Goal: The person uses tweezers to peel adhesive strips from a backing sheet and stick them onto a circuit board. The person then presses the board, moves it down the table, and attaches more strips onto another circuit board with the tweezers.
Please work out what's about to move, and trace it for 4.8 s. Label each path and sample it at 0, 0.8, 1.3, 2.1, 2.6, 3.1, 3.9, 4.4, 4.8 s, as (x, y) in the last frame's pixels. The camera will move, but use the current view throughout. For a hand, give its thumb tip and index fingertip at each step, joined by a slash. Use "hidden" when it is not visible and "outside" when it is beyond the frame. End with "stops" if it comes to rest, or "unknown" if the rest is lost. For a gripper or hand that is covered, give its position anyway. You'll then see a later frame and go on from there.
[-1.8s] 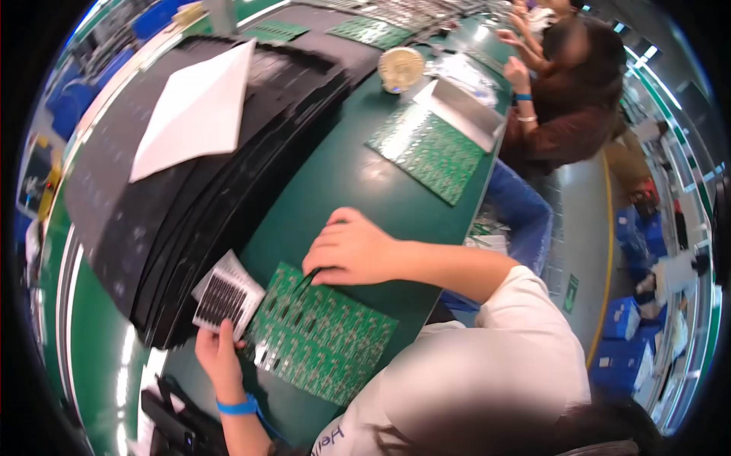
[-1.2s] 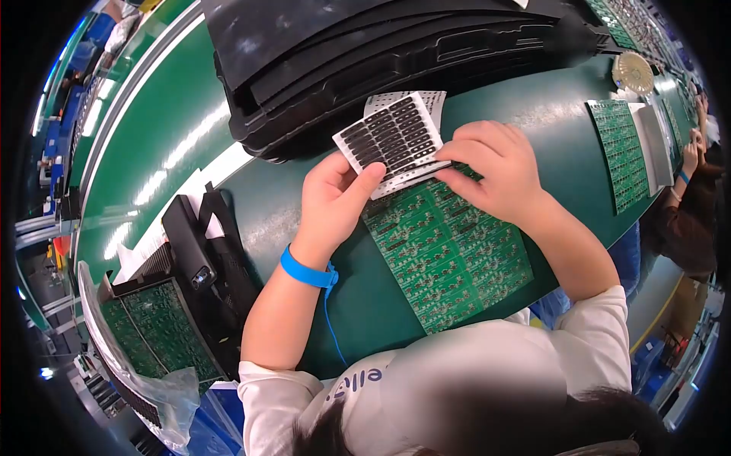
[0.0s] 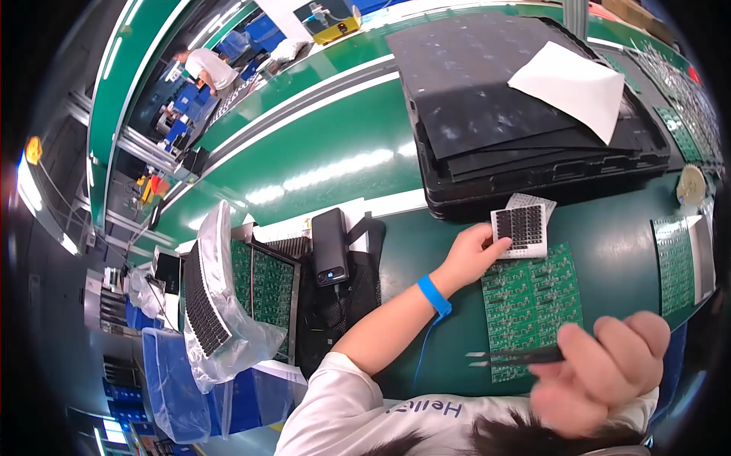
black tweezers: (523, 357) (539, 245) (547, 248) (517, 310) stops
right hand: (539, 367)/(537, 363) (555, 250)/(556, 239) (554, 254)/(555, 243) (535, 309)/(532, 298) stops

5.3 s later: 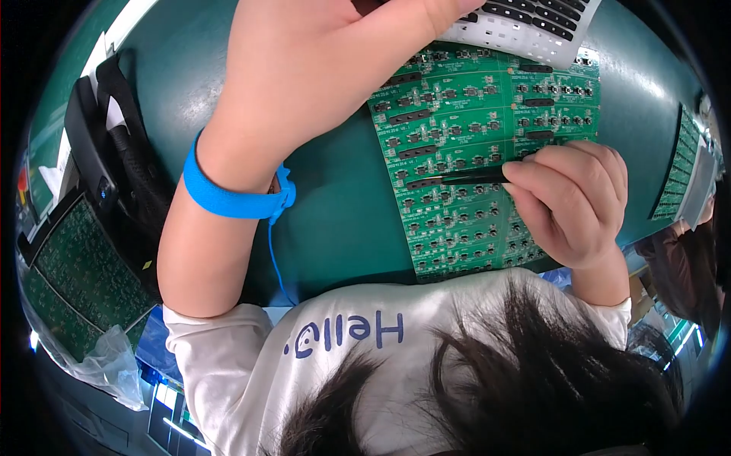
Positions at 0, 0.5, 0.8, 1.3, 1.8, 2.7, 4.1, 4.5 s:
white backing sheet with black strips: (528, 23) (524, 25) (526, 23) outside (510, 23) (521, 52) (522, 58) (524, 59)
black tweezers: (474, 176) (481, 178) (478, 176) (535, 47) (540, 111) (480, 203) stops
black adhesive strip: hidden hidden hidden (461, 30) (470, 100) (433, 211) stops
left hand: (462, 12)/outside (460, 9)/outside (466, 15)/outside (459, 18)/outside outside outside outside outside
right hand: (521, 183)/(518, 166) (524, 182)/(527, 164) (525, 182)/(529, 165) (571, 61)/(582, 38) (564, 129)/(582, 111) (517, 206)/(522, 192) (513, 205)/(516, 194) (515, 205)/(515, 195)

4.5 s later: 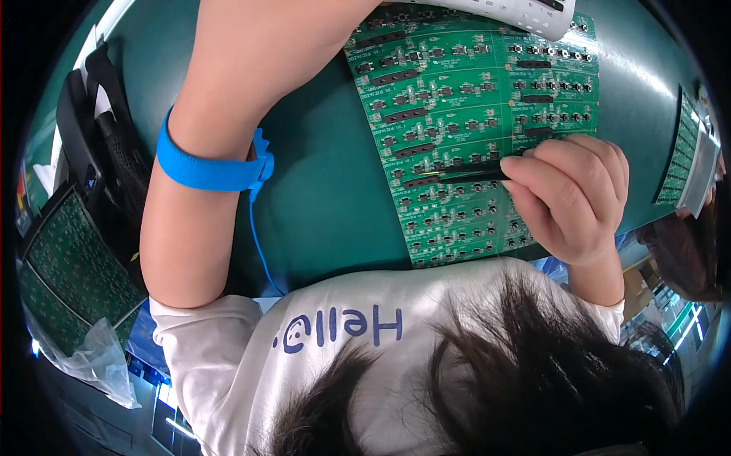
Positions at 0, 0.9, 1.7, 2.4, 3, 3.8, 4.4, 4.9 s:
white backing sheet with black strips: (512, 10) outside outside outside outside outside outside outside
black tweezers: (471, 172) (588, 38) (574, 168) (563, 160) (565, 158) (568, 158) (576, 157) (562, 159)
black adhesive strip: hidden (529, 4) (540, 172) (529, 166) stops
right hand: (516, 177)/(515, 162) (605, 55)/(618, 39) (595, 170)/(610, 159) (590, 163)/(602, 147) (590, 161)/(604, 147) (592, 162)/(604, 147) (595, 164)/(609, 146) (589, 165)/(600, 147)

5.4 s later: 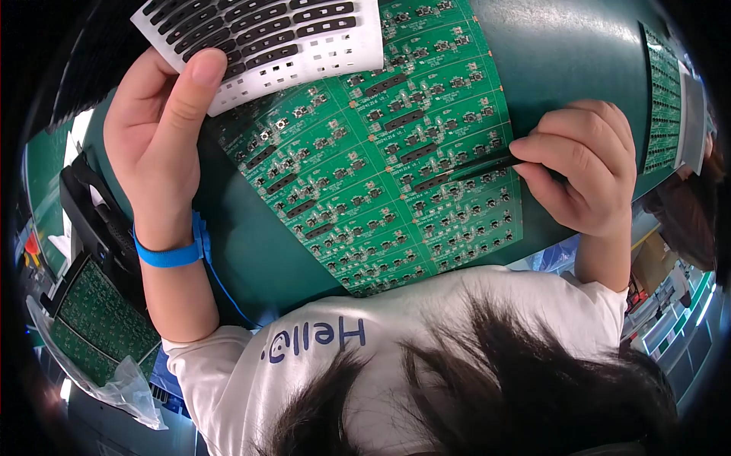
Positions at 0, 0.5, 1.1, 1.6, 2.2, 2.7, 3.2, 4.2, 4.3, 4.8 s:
white backing sheet with black strips: (263, 40) (264, 34) (253, 32) (288, 43) (273, 42) (273, 44) (272, 44) (272, 43) (281, 40) (289, 31)
black tweezers: (485, 164) (488, 145) (399, 32) (481, 195) (480, 197) (480, 197) (479, 197) (487, 197) (493, 187) (466, 26)
black adhesive strip: hidden hidden (295, 61) (435, 217) (440, 212) stops
left hand: (196, 69)/(212, 36) (198, 81)/(217, 39) (209, 89)/(224, 59) (227, 75)/(235, 45) (202, 73)/(217, 40) (182, 76)/(195, 44) (181, 79)/(198, 52) (204, 74)/(219, 43) (216, 78)/(231, 45) (238, 77)/(245, 45)
right hand: (523, 162)/(527, 141) (530, 141)/(543, 116) (451, 32)/(443, 6) (516, 185)/(521, 171) (517, 191)/(523, 181) (516, 194)/(522, 181) (515, 192)/(523, 181) (526, 192)/(533, 180) (533, 177)/(543, 167) (504, 40)/(514, 13)

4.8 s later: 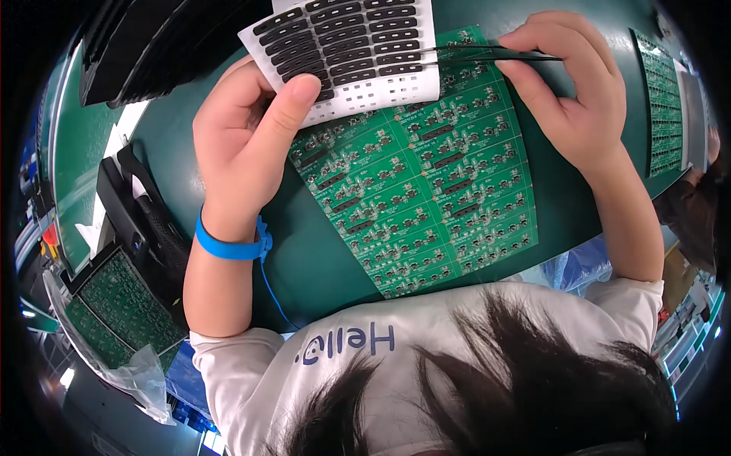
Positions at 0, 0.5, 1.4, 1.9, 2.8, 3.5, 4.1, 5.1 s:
white backing sheet with black strips: (348, 55) (346, 54) (326, 62) (333, 67) (331, 70) (327, 69) (329, 67) (350, 54)
black tweezers: (480, 54) (475, 59) (509, 220) (507, 218) (509, 218) (506, 218) (508, 217) (449, 63)
black adhesive strip: (400, 70) (399, 64) (473, 234) stops
left hand: (309, 85)/(312, 62) (309, 85)/(312, 65) (275, 77)/(284, 57) (289, 73)/(293, 53) (289, 75)/(290, 49) (280, 78)/(287, 56) (280, 81)/(289, 60) (312, 88)/(314, 64)
right hand: (509, 63)/(514, 40) (505, 67)/(508, 46) (538, 212)/(542, 202) (538, 211)/(541, 201) (537, 213)/(540, 200) (537, 214)/(542, 199) (538, 214)/(541, 202) (478, 69)/(479, 48)

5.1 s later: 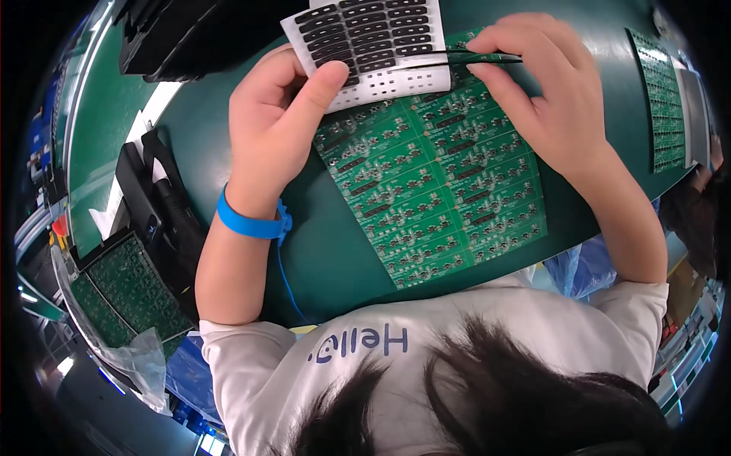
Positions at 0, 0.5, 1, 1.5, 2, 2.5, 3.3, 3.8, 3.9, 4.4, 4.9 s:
white backing sheet with black strips: (375, 48) (385, 62) (395, 85) (400, 82) (401, 80) (401, 79) (401, 75) (370, 56) (369, 57) (401, 92) (425, 92)
black tweezers: (459, 57) (459, 83) (425, 221) (426, 219) (427, 219) (428, 219) (431, 222) (406, 70) (408, 69) (431, 207) (433, 242)
black adhesive strip: (377, 65) (394, 87) (379, 237) (377, 233) stops
black adhesive strip: hidden hidden hidden hidden hidden hidden hidden (351, 83) (351, 83) (392, 221) (403, 251)
left hand: (341, 74)/(343, 57) (326, 70)/(327, 60) (341, 67)/(351, 55) (347, 66)/(352, 65) (349, 68)/(355, 68) (351, 68)/(357, 63) (348, 71)/(352, 67) (335, 73)/(351, 64) (338, 71)/(350, 70) (339, 61)/(351, 72) (339, 60)/(352, 72)
right hand: (485, 63)/(484, 43) (489, 106)/(491, 86) (464, 216)/(454, 205) (463, 213)/(457, 203) (463, 212)/(456, 202) (460, 212)/(453, 204) (467, 216)/(457, 203) (436, 69)/(428, 52) (436, 67)/(428, 50) (466, 201)/(462, 191) (468, 236)/(456, 228)

